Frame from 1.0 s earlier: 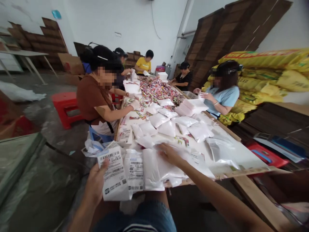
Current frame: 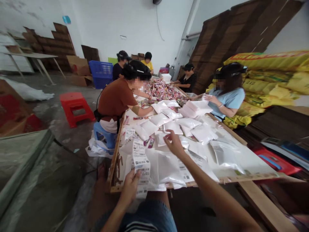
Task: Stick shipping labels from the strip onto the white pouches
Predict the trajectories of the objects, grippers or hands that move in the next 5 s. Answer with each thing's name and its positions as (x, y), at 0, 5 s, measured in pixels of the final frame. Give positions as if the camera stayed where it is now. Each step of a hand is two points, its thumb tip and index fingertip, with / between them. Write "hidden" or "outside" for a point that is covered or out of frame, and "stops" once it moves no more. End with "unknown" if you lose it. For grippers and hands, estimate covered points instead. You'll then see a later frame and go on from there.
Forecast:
stack of labelled white pouches: (165, 168) outside
right hand: (163, 141)/(162, 132) (36, 187)/(35, 187)

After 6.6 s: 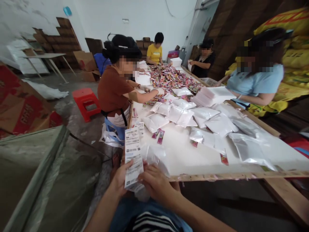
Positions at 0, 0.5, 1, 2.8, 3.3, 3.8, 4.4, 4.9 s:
strip of shipping labels: (134, 158) (116, 160) (129, 158) (136, 158) (142, 158) (149, 172) (128, 157) (131, 158)
white pouch: (207, 139) (207, 139) (207, 139) (207, 139) (194, 156) (201, 155) (201, 155) (192, 158)
left hand: (134, 161)/(142, 160) (116, 156)/(122, 153) (132, 164)/(133, 160) (139, 160)/(139, 155) (145, 159)/(143, 154) (142, 160)/(147, 158) (131, 158)/(129, 153) (132, 158)/(134, 154)
right hand: (143, 181)/(138, 184) (154, 140)/(154, 140) (172, 145)/(177, 134) (193, 107)/(200, 102) (190, 161)/(188, 171) (161, 173)/(159, 177) (188, 143)/(185, 144) (182, 161)/(183, 145)

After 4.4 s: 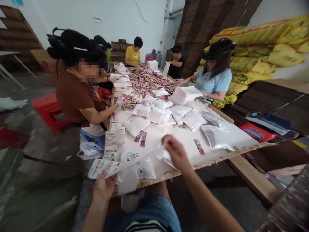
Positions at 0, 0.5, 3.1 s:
strip of shipping labels: (106, 170) (111, 170) (115, 164)
white pouch: (167, 157) (172, 156) (158, 159)
white pouch: (194, 119) (194, 119) (182, 125)
left hand: (110, 171)/(108, 165) (111, 170)/(114, 165) (117, 160)/(115, 158)
right hand: (164, 144)/(161, 146) (165, 160)/(164, 144) (177, 117)/(175, 118)

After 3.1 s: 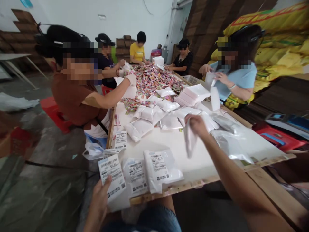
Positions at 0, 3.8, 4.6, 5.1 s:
strip of shipping labels: (113, 179) (109, 217) (122, 205) (129, 199)
white pouch: (190, 137) (184, 195) stops
left hand: (114, 175)/(114, 171) (105, 197)/(114, 187) unknown
right hand: (185, 126)/(182, 126) (115, 222)/(110, 219) (147, 158)/(149, 157) (171, 148)/(180, 145)

